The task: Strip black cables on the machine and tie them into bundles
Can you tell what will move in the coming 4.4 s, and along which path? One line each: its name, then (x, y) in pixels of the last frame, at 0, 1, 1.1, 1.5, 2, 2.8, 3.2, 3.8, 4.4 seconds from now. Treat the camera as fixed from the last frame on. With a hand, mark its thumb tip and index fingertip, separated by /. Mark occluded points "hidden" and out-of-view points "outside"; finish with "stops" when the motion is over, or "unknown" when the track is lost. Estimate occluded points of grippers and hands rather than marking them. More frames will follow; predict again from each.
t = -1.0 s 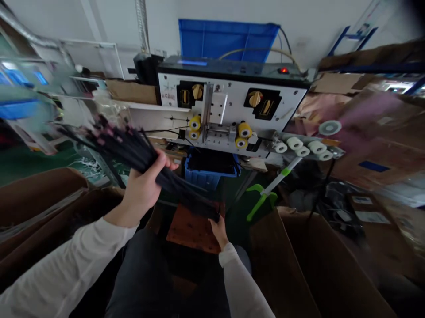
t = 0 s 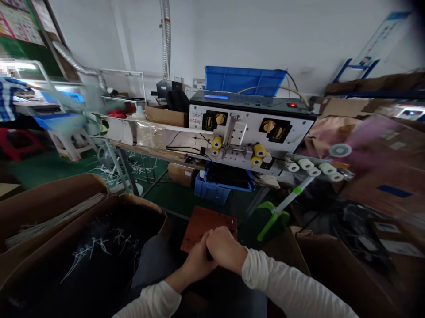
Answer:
bundle of black cables: (199, 268) (194, 232) (194, 232) (193, 230) (193, 233) (199, 239) (198, 238) (203, 237) (185, 225)
left hand: (221, 261)/(219, 239) (204, 242)/(200, 244) (204, 242)/(200, 244) (200, 240)/(200, 242) (200, 243)/(202, 242) (207, 250)/(205, 251) (207, 250)/(204, 247) (211, 245)/(208, 246) (189, 235)/(193, 232)
right hand: (213, 244)/(212, 249) (202, 221)/(199, 203) (201, 223)/(197, 205) (210, 215)/(209, 206) (206, 215)/(204, 214) (208, 212)/(206, 215) (208, 215)/(207, 210) (205, 210)/(201, 210) (213, 232)/(207, 233)

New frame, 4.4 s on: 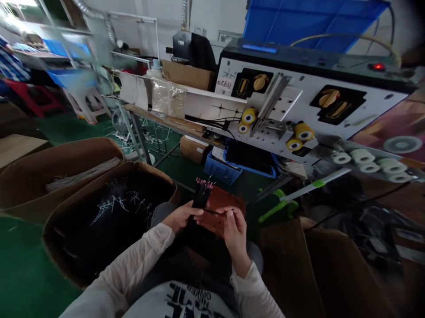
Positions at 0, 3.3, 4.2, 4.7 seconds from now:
bundle of black cables: (199, 201) (209, 143) (190, 148) (183, 152)
left hand: (204, 212)/(205, 209) (220, 120)/(222, 128) (207, 131)/(212, 138) (204, 136)/(203, 141)

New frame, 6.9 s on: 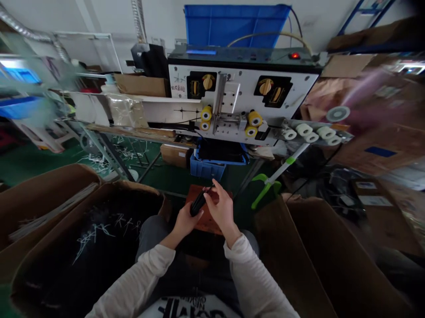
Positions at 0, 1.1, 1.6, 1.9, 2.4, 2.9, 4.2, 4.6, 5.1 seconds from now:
bundle of black cables: (196, 208) (197, 205) (180, 203) (168, 199) (185, 210) (196, 213) (207, 138) (218, 138) (196, 137)
left hand: (202, 211)/(200, 207) (206, 210)/(201, 207) (188, 204)/(185, 209) (180, 199)/(175, 203) (195, 215)/(193, 221) (205, 220)/(201, 221) (210, 79)/(208, 88) (187, 103)/(206, 104) (192, 107)/(190, 114)
right hand: (207, 195)/(212, 180) (212, 201)/(212, 192) (205, 204)/(202, 199) (232, 220)/(230, 214) (200, 200)/(198, 198) (205, 204)/(204, 202) (187, 197)/(187, 194) (199, 196)/(199, 193) (204, 193)/(205, 193)

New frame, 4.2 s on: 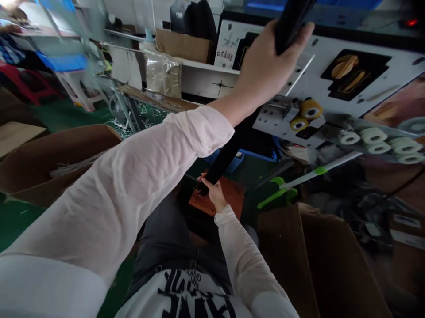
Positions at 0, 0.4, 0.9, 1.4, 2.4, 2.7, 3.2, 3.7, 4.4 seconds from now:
bundle of black cables: (247, 119) (258, 123) (231, 117) (192, 123) (186, 226) (187, 230) (208, 186) (206, 181) (240, 117)
left hand: (293, 30)/(284, 45) (241, 67)/(269, 70) (249, 72)/(244, 81) (206, 93)/(205, 98) unknown
right hand: (203, 179)/(203, 176) (214, 180)/(214, 178) (219, 179)/(219, 179) (226, 182)/(227, 180) (233, 208)/(232, 213) (222, 209)/(223, 210) (228, 181)/(230, 157) (222, 176)/(227, 155) (201, 179)/(201, 179)

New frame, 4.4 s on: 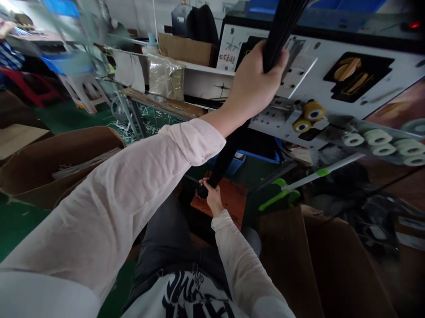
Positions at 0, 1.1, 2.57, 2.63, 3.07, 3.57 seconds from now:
bundle of black cables: (242, 119) (189, 129) (189, 230) (186, 231) (196, 228) (210, 190)
right hand: (204, 181)/(203, 181) (222, 185)/(223, 181) (232, 208)/(231, 210) (232, 208)/(231, 210) (232, 203)/(232, 205) (203, 190)/(193, 187)

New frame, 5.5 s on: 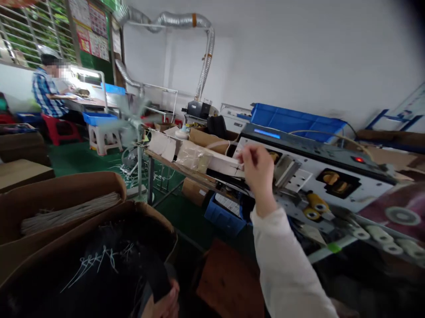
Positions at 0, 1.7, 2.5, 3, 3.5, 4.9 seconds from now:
bundle of black cables: (158, 281) (233, 312) (226, 310) (230, 299) (228, 292) (228, 294)
white tie string: (237, 166) outside (220, 299) (241, 301) (233, 312) (227, 289)
left hand: (180, 282)/(181, 287) (241, 315)/outside (227, 317)/outside outside/(234, 314) (233, 307)/(227, 317) (230, 303)/(229, 310)
right hand: (242, 151)/(238, 154) (229, 316)/outside outside (236, 317)/outside (235, 311)/(232, 311) (234, 315)/(231, 317)

